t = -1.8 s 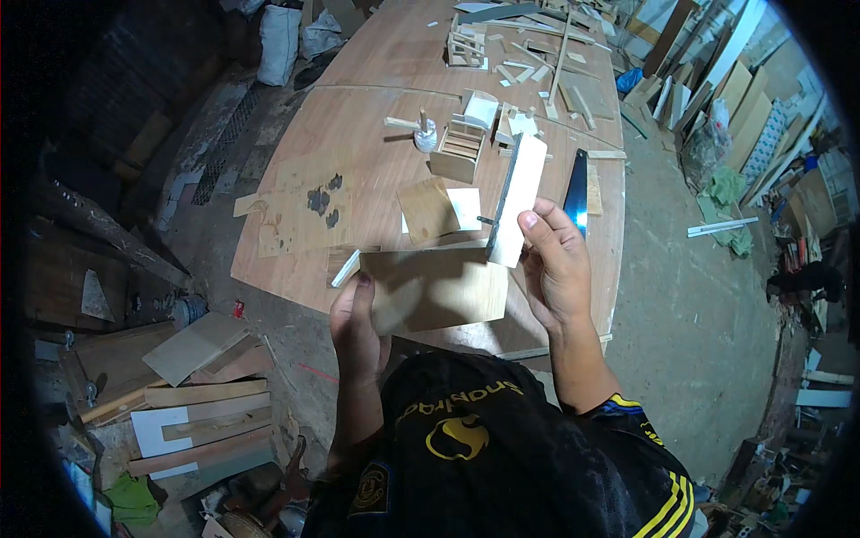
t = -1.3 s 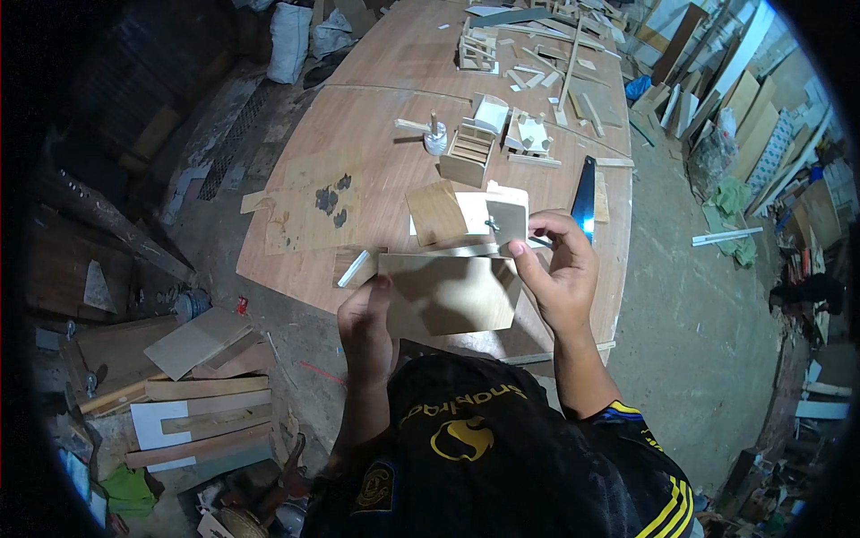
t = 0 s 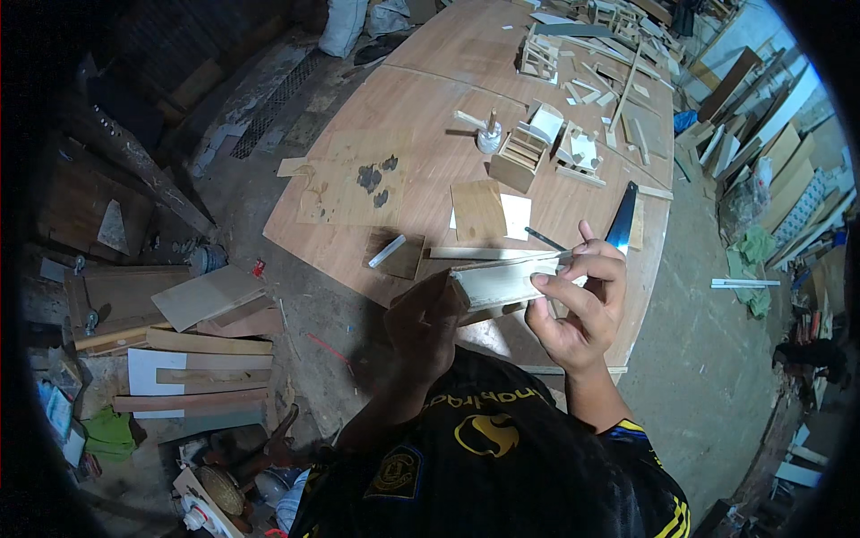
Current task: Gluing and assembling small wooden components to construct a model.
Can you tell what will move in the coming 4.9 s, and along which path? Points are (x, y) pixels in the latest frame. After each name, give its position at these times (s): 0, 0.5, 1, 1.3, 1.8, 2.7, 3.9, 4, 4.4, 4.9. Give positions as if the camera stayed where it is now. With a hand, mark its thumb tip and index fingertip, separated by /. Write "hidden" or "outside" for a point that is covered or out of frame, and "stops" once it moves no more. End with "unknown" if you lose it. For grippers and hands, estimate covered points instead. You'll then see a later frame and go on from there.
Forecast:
pale rectangular plywood panel: (500, 305) (494, 305) (508, 290) (517, 305) (526, 306) (530, 303) (491, 288) (492, 287) (489, 288) (495, 299)
short pale wooden strip: (504, 282) (503, 281) (502, 317) (508, 337) (513, 346) (514, 351) (483, 251) (484, 251) (478, 257) (483, 277)
left hand: (458, 290)/(453, 272) (449, 291)/(456, 274) (465, 319)/(455, 297) (459, 360)/(464, 307) (481, 367)/(469, 326) (487, 377)/(476, 332) (428, 265)/(442, 262) (431, 265)/(446, 265) (425, 260)/(438, 258) (426, 286)/(439, 266)
right hand: (532, 295)/(536, 280) (531, 294)/(534, 278) (522, 326)/(535, 311) (521, 346)/(544, 340) (523, 345)/(541, 352) (526, 350)/(542, 355) (525, 259)/(531, 238) (525, 259)/(534, 235) (519, 273)/(537, 234) (529, 297)/(553, 251)

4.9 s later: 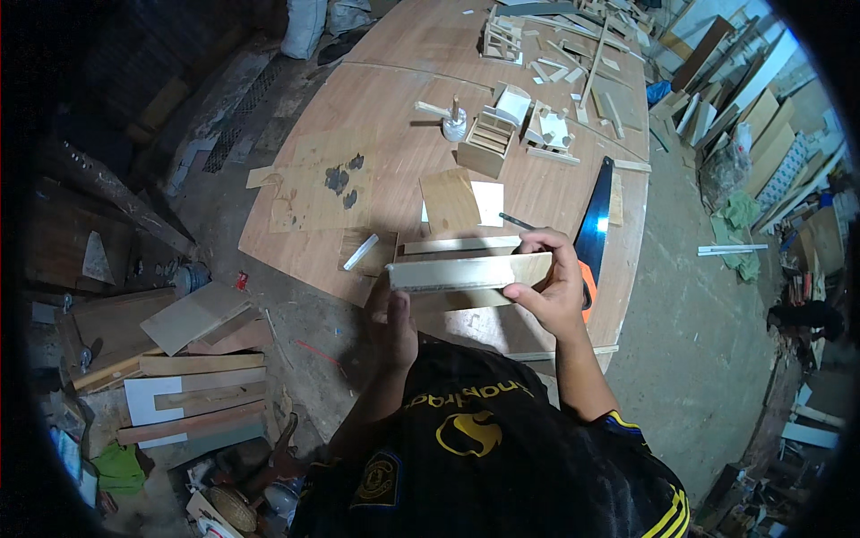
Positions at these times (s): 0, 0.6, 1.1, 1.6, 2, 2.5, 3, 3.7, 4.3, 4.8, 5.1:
pale rectangular plywood panel: (465, 296) (474, 288) (468, 278) (466, 280) (456, 286) (450, 288) (443, 281) stops
short pale wooden strip: (451, 274) (456, 287) (454, 242) (451, 245) (448, 260) stops
short pale wooden strip: (360, 252) (360, 252) (360, 252) (360, 252) (360, 252) (360, 252) (363, 243) (356, 237) (424, 232) (453, 284) (456, 279)
left hand: (393, 290)/(406, 267) (392, 322)/(397, 278) (395, 253)/(410, 247) (409, 250)/(416, 251) (408, 262)/(414, 273) (418, 271)/(418, 287) (370, 259)/(363, 245) (368, 248)/(365, 246) (367, 249)/(361, 234) (372, 267)/(381, 258) (309, 275)/(300, 280)
right hand: (502, 290)/(523, 240) (509, 304)/(538, 260) (520, 244)/(521, 228) (495, 247)/(502, 242) (484, 258)/(481, 261) (487, 275)/(490, 275) (509, 299)/(510, 302) (468, 233)/(467, 233) (438, 252)/(442, 249) (462, 299)/(467, 298) (467, 292)/(471, 289)

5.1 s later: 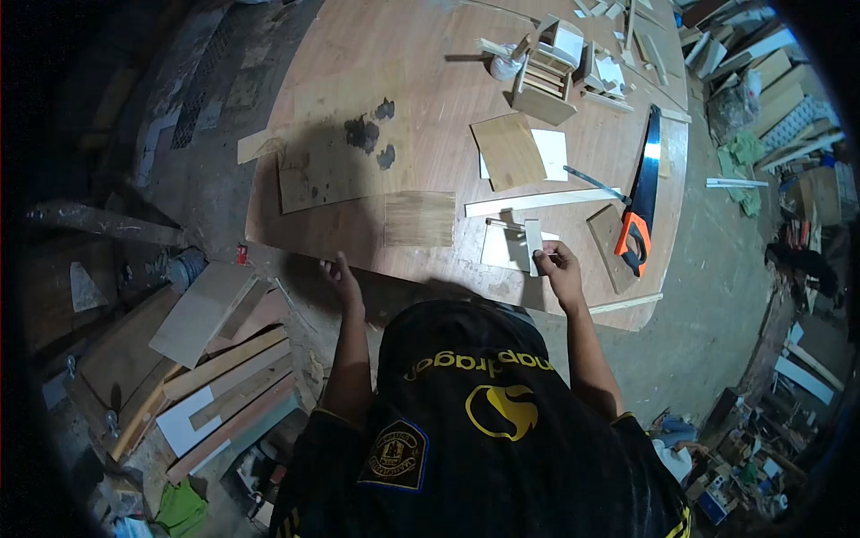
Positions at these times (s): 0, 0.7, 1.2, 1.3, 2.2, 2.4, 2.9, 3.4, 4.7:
short pale wooden strip: (535, 247) (541, 250) (510, 257) (510, 259) (499, 262) (499, 261) (514, 260) (499, 266) (497, 264)
left hand: (343, 252)/(327, 256) (377, 265)/(378, 264) (420, 282)/(415, 280) (426, 279)/(419, 274) (472, 263)/(469, 252) (466, 257)/(462, 251) (448, 256)/(443, 250) (468, 262)/(463, 255) (472, 259)/(463, 255)
right hand: (537, 254)/(538, 249) (541, 253)/(540, 252) (520, 264)/(522, 250) (518, 264)/(520, 250) (507, 265)/(504, 251) (508, 265)/(508, 254) (518, 256)/(515, 257) (512, 267)/(510, 256) (511, 266)/(505, 253)

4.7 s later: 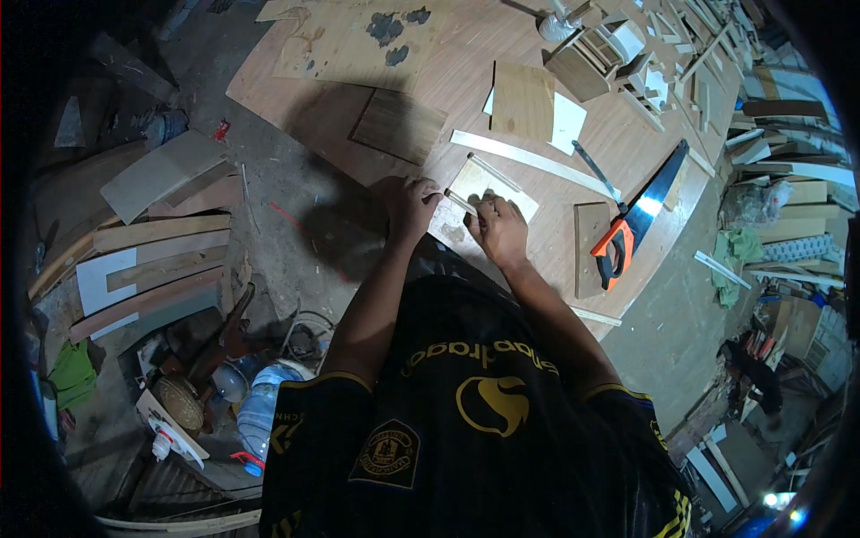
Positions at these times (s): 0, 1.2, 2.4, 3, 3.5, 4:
left hand: (440, 197)/(433, 189) (439, 197)/(432, 188) (441, 200)/(442, 184) (453, 198)/(448, 178) (456, 196)/(448, 181) (455, 197)/(452, 186)
right hand: (478, 217)/(478, 201) (476, 217)/(475, 201) (496, 233)/(499, 218) (494, 229)/(499, 218) (496, 222)/(499, 221) (496, 222)/(497, 220)

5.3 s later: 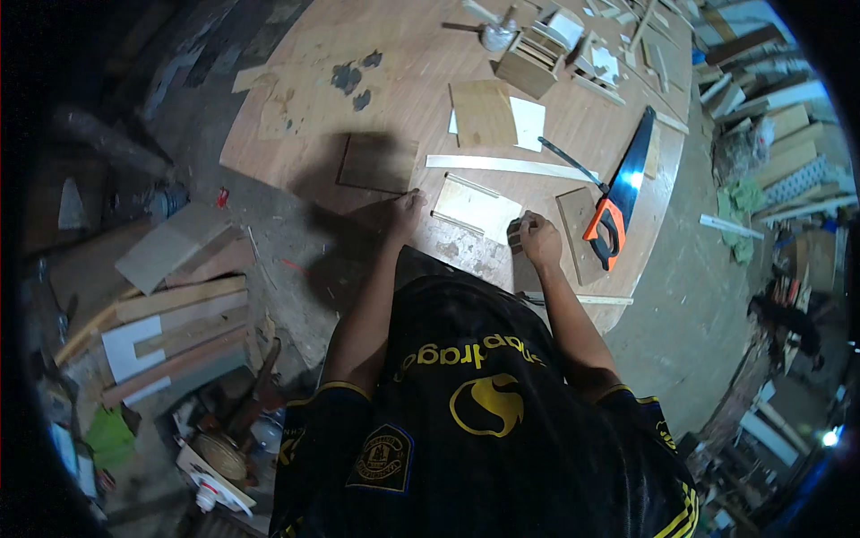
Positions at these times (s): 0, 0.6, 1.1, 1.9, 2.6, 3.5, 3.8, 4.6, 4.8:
pale rectangular plywood panel: (477, 208) (477, 208) (480, 213) (486, 184) (492, 165) (493, 175) (490, 178) (499, 190) (515, 195)
short pale wooden strip: (472, 184) (472, 184) (480, 189) (485, 156) (487, 133) (491, 144) (490, 147) (496, 158) (515, 164)
short pale wooden strip: (458, 223) (458, 223) (458, 226) (461, 200) (468, 188) (477, 199) (475, 203) (479, 210) (493, 210)
left hand: (419, 192)/(423, 197) (430, 186)/(425, 195) (443, 188)/(439, 197) (439, 167)/(441, 168) (440, 154)/(448, 163) (444, 164)/(451, 174) (442, 164)/(450, 175) (442, 170)/(442, 180) (437, 160)/(437, 172)
right hand: (526, 220)/(529, 214) (511, 236)/(516, 231) (506, 242)/(513, 242) (518, 221)/(522, 220) (534, 200)/(533, 196) (536, 207)/(527, 202) (531, 209)/(523, 205) (535, 217)/(530, 210) (548, 224)/(543, 217)

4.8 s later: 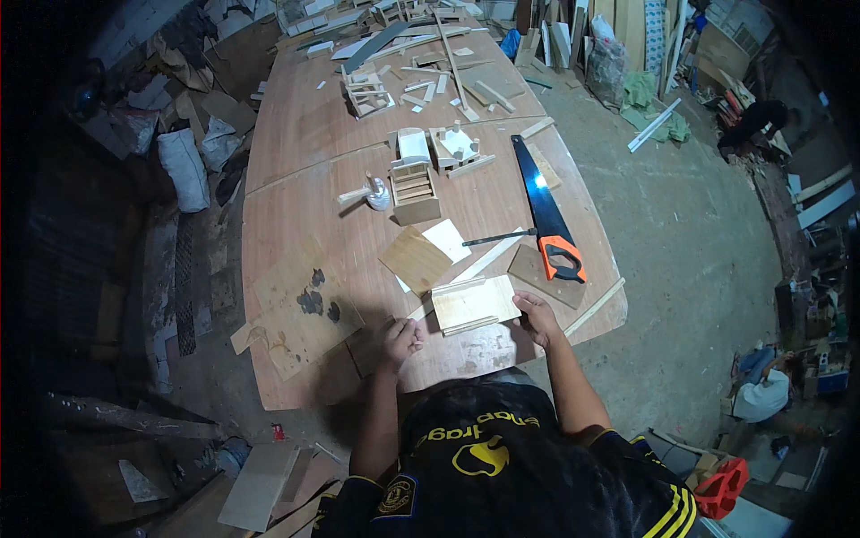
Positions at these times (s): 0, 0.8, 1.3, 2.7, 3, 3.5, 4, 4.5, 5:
pale rectangular plywood panel: (474, 304) (503, 291) (484, 285) (489, 284) (491, 282) (489, 283) (489, 284) (491, 283) (494, 276)
short pale wooden strip: (458, 285) (481, 279) (459, 273) (467, 273) (468, 271) (466, 273) (467, 274) (469, 272) (473, 261)
short pale wooden strip: (470, 324) (503, 310) (488, 303) (492, 304) (493, 302) (491, 303) (491, 304) (494, 302) (503, 292)
left hand: (412, 320)/(418, 328) (432, 333)/(440, 335) (427, 341)/(440, 346) (445, 333)/(453, 349) (437, 334)/(450, 343) (435, 334)/(445, 347) (434, 335)/(446, 349) (432, 337)/(443, 346) (438, 332)/(449, 345)
right hand: (516, 297)/(510, 294) (537, 273)/(531, 271) (518, 263)/(510, 262) (525, 263)/(517, 262) stops

